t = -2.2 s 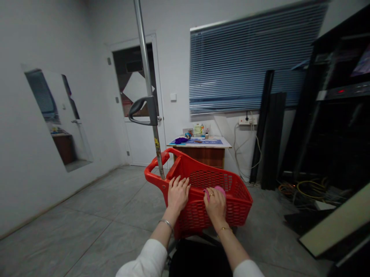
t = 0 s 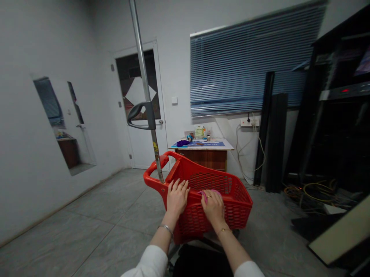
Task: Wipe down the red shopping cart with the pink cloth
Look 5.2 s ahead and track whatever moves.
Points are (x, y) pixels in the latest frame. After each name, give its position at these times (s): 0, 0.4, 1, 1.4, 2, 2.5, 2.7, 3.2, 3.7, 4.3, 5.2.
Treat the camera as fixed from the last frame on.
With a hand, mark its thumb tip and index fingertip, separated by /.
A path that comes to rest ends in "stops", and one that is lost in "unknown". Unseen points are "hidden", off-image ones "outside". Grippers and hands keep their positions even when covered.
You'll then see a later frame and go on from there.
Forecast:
pink cloth: (212, 194) (240, 200) (216, 194) (239, 199) (212, 195) (240, 198) (224, 194) (246, 199) (220, 194) (241, 198) (236, 201)
right hand: (204, 195)/(203, 191) (236, 197)/(236, 196) (209, 196)/(207, 192) (235, 199)/(235, 196) (209, 196)/(208, 192) (232, 197)/(232, 196) (215, 196)/(214, 193) (237, 200)/(236, 196) (210, 196)/(208, 192) (230, 198)/(230, 195) (234, 201)/(234, 198)

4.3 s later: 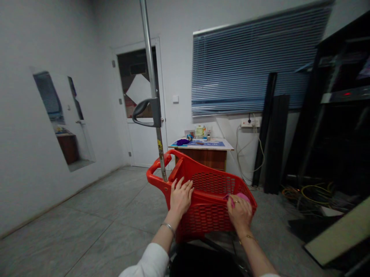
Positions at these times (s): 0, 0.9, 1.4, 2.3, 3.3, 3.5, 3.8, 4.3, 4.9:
pink cloth: (240, 199) (235, 202) (224, 198) (225, 197) (224, 202) (216, 201) (236, 209) (214, 201) (236, 205)
left hand: (192, 188)/(194, 182) (191, 189)/(193, 183) (197, 193)/(199, 187) (201, 196)/(200, 187) (197, 196)/(198, 188) (197, 196)/(198, 188) (198, 196)/(199, 188) (198, 197)/(200, 188) (200, 197)/(202, 189)
right hand: (230, 198)/(229, 196) (233, 202)/(233, 199) (216, 198)/(215, 197) (216, 198)/(214, 195) (214, 201)/(213, 199) (210, 200)/(209, 198) (233, 208)/(233, 203) (209, 201)/(208, 197) (225, 206)/(224, 201)

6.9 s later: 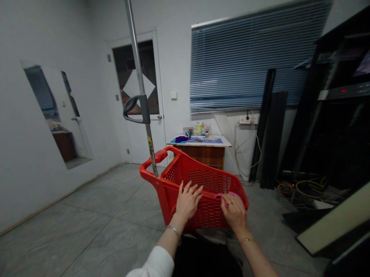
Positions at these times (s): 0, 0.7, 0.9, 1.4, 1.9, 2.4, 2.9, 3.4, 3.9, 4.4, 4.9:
pink cloth: (231, 196) (227, 196) (236, 200) (221, 195) (231, 198) (233, 198) (223, 194) (241, 198) (221, 194) (230, 196) (234, 198)
right hand: (224, 201)/(223, 195) (220, 199)/(219, 194) (232, 200)/(230, 196) (215, 196)/(214, 193) (220, 197)/(220, 194) (228, 201)/(226, 196) (214, 198)/(212, 193) (236, 203)/(235, 198) (214, 198)/(212, 193) (220, 198)/(219, 194) (228, 200)/(226, 196)

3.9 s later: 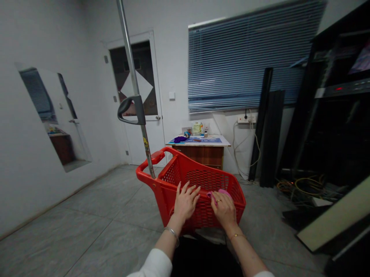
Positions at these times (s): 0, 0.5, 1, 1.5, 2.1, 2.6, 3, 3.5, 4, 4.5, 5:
pink cloth: (220, 194) (230, 195) (234, 197) (222, 194) (230, 197) (230, 197) (227, 195) (233, 198) (222, 194) (235, 198) (227, 195)
right hand: (214, 198)/(212, 192) (219, 198)/(218, 193) (228, 200)/(226, 195) (212, 196)/(210, 192) (220, 198)/(218, 194) (223, 200)/(222, 195) (216, 196)/(216, 194) (227, 200)/(226, 196) (211, 196)/(211, 193) (228, 199)/(227, 196) (218, 200)/(216, 194)

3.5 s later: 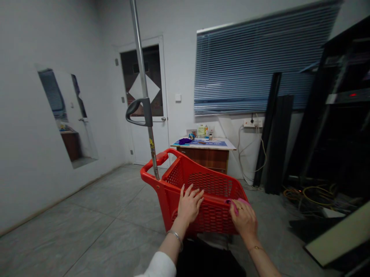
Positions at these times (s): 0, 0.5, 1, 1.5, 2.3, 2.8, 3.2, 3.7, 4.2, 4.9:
pink cloth: (238, 203) (227, 198) (241, 203) (232, 200) (234, 200) (225, 197) (245, 202) (223, 197) (242, 202) (249, 202)
right hand: (232, 205)/(231, 200) (216, 200)/(216, 197) (233, 204)/(233, 201) (223, 204)/(221, 198) (228, 207)/(226, 199) (217, 203)/(214, 196) (240, 209)/(236, 202) (215, 203)/(212, 197) (232, 206)/(230, 200) (240, 208)/(238, 202)

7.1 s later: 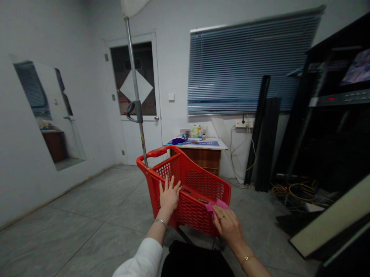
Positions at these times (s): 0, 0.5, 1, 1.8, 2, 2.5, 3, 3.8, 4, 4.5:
red shopping cart: (185, 192) (181, 188) (183, 188) (187, 189) (187, 188) (187, 189) (185, 190) (195, 193) (198, 193) (201, 194)
pink cloth: (218, 205) (216, 193) (213, 196) (202, 207) (201, 208) (204, 205) (207, 205) (213, 214) (218, 214) (221, 215)
left hand: (179, 188)/(180, 182) (192, 199)/(190, 191) (185, 198)/(186, 190) (177, 206)/(178, 195) (180, 205)/(180, 195) (182, 211)/(182, 202) (184, 215)/(184, 206) (186, 219)/(190, 210) (189, 221)/(192, 211) (191, 219)/(193, 211)
right hand: (216, 215)/(212, 207) (213, 201)/(209, 199) (207, 201)/(206, 203) (196, 214)/(194, 208) (195, 212)/(193, 208) (198, 209)/(197, 208) (203, 208)/(202, 207) (209, 217)/(208, 216) (209, 217)/(208, 217) (214, 219)/(212, 217)

